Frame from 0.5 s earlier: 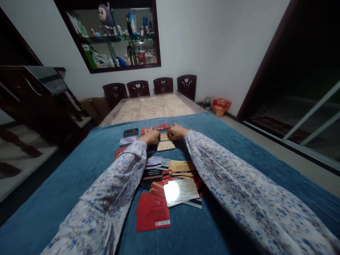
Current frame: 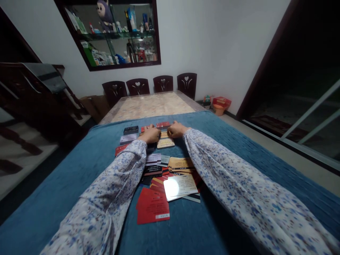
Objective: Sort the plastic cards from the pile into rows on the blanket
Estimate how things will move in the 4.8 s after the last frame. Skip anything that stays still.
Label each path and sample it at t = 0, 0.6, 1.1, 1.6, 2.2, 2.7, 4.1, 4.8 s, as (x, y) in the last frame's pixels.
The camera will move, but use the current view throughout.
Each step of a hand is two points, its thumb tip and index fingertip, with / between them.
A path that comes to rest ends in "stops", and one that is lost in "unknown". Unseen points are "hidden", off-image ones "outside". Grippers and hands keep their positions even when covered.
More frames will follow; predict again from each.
left hand: (156, 138)/(160, 138) (160, 138)/(163, 136) (163, 144)/(167, 146) (166, 158)/(171, 159) (170, 180)/(174, 176) (167, 190)/(175, 185) (172, 188)/(174, 189) (172, 192)/(176, 194)
right hand: (170, 136)/(169, 135) (173, 133)/(172, 134) (177, 138)/(178, 140) (182, 154)/(183, 156) (184, 174)/(184, 173) (187, 192)/(184, 183) (186, 190)/(187, 186) (187, 192)/(187, 192)

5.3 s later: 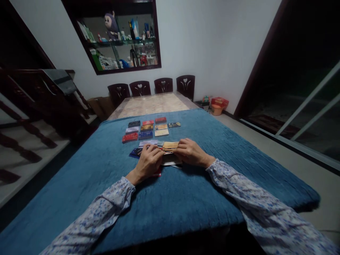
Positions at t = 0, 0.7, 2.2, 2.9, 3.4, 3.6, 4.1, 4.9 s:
black card with cream back: (168, 154) (168, 151) (170, 146) (173, 138) (173, 132) (173, 129) (173, 126) (174, 123)
left hand: (162, 154)/(165, 155) (159, 153)/(165, 150) (162, 153)/(166, 142) (166, 145)/(169, 137) (168, 139)/(170, 133) (169, 136)/(171, 132) (168, 131)/(170, 128) (169, 129)/(171, 127)
right hand: (175, 153)/(174, 155) (175, 150)/(171, 149) (176, 152)/(174, 140) (179, 145)/(177, 137) (179, 138)/(177, 133) (179, 135)/(178, 131) (179, 130)/(178, 126) (179, 128)/(178, 126)

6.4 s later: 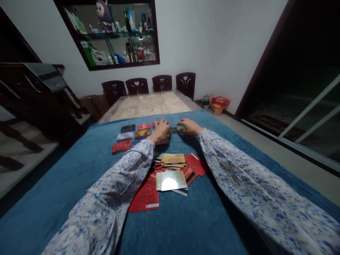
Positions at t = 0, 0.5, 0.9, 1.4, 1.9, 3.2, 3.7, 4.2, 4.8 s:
red card with round emblem: (146, 198) (146, 198) (146, 198) (146, 198) (145, 198) (141, 199) (139, 194) (140, 188) (140, 181)
left hand: (167, 132)/(171, 131) (163, 137)/(166, 139) (156, 148)/(160, 149) (142, 172)/(147, 172) (134, 191)/(141, 189) (132, 205)/(137, 204) (130, 194)/(139, 190) (130, 187)/(140, 177) (127, 183)/(134, 173)
right hand: (179, 131)/(176, 126) (172, 133)/(172, 135) (164, 146)/(164, 149) (157, 165)/(158, 166) (153, 189)/(154, 185) (150, 200)/(154, 195) (151, 185)/(149, 184) (153, 179)/(146, 176) (153, 178)/(143, 171)

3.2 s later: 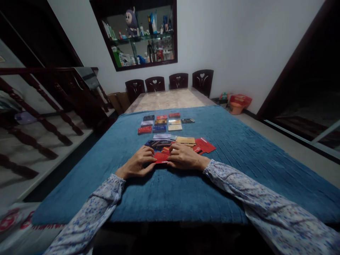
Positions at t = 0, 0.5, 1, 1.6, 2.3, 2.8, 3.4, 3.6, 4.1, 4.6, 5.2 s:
red card with round emblem: (161, 159) (160, 155) (160, 154) (160, 150) (161, 147) (162, 146) (162, 143) (163, 141) (162, 131) (162, 122) (162, 118)
left hand: (154, 163)/(158, 164) (153, 156)/(159, 155) (152, 154)/(160, 149) (150, 152)/(155, 146) (153, 153)/(156, 142) (154, 152)/(157, 141) (155, 150)/(160, 139) (155, 148)/(160, 137) (155, 136)/(159, 130) (155, 127)/(159, 123) (156, 122)/(159, 120)
right hand: (167, 163)/(169, 162) (168, 153)/(166, 154) (169, 152)/(163, 149) (169, 151)/(162, 146) (170, 149)/(165, 142) (170, 149)/(164, 140) (170, 149)/(167, 140) (170, 147)/(167, 138) (169, 136)/(169, 131) (170, 126)/(168, 123) (169, 121)/(168, 119)

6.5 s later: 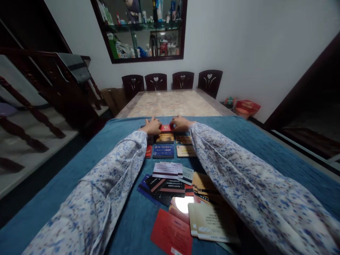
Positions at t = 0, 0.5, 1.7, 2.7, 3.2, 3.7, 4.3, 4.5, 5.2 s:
lavender plastic card: (168, 170) (168, 170) (168, 170) (168, 170) (168, 170) (168, 170) (168, 170) (165, 173) (163, 178)
left hand: (159, 132)/(161, 131) (158, 134)/(161, 133) (158, 131)/(161, 131) (158, 134)/(162, 133) (155, 143)/(161, 140) (156, 161)/(162, 154) (159, 174)/(163, 166) (158, 177)/(163, 168) (157, 181)/(160, 173)
right hand: (172, 131)/(171, 129) (173, 132)/(171, 130) (174, 132)/(171, 130) (174, 130)/(173, 132) (174, 138)/(174, 140) (174, 157)/(173, 158) (171, 177)/(171, 169) (171, 178)/(171, 172) (172, 180)/(169, 175)

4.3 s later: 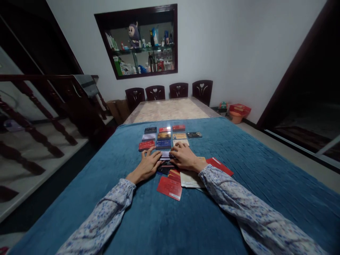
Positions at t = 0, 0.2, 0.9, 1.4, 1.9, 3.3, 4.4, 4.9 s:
lavender plastic card: (165, 154) (165, 155) (164, 158) (165, 158) (165, 157) (162, 156) (163, 155) (156, 151)
left hand: (161, 161)/(164, 156) (161, 162)/(164, 157) (160, 165)/(162, 161) (160, 165)/(163, 163) (156, 159)/(160, 159) (157, 163)/(157, 151) (154, 161)/(158, 151) (148, 157)/(153, 147)
right hand: (170, 161)/(170, 157) (170, 162)/(170, 159) (170, 163)/(169, 161) (172, 163)/(170, 160) (171, 154)/(170, 156) (172, 159)/(167, 149) (171, 161)/(169, 152) (165, 157)/(164, 150)

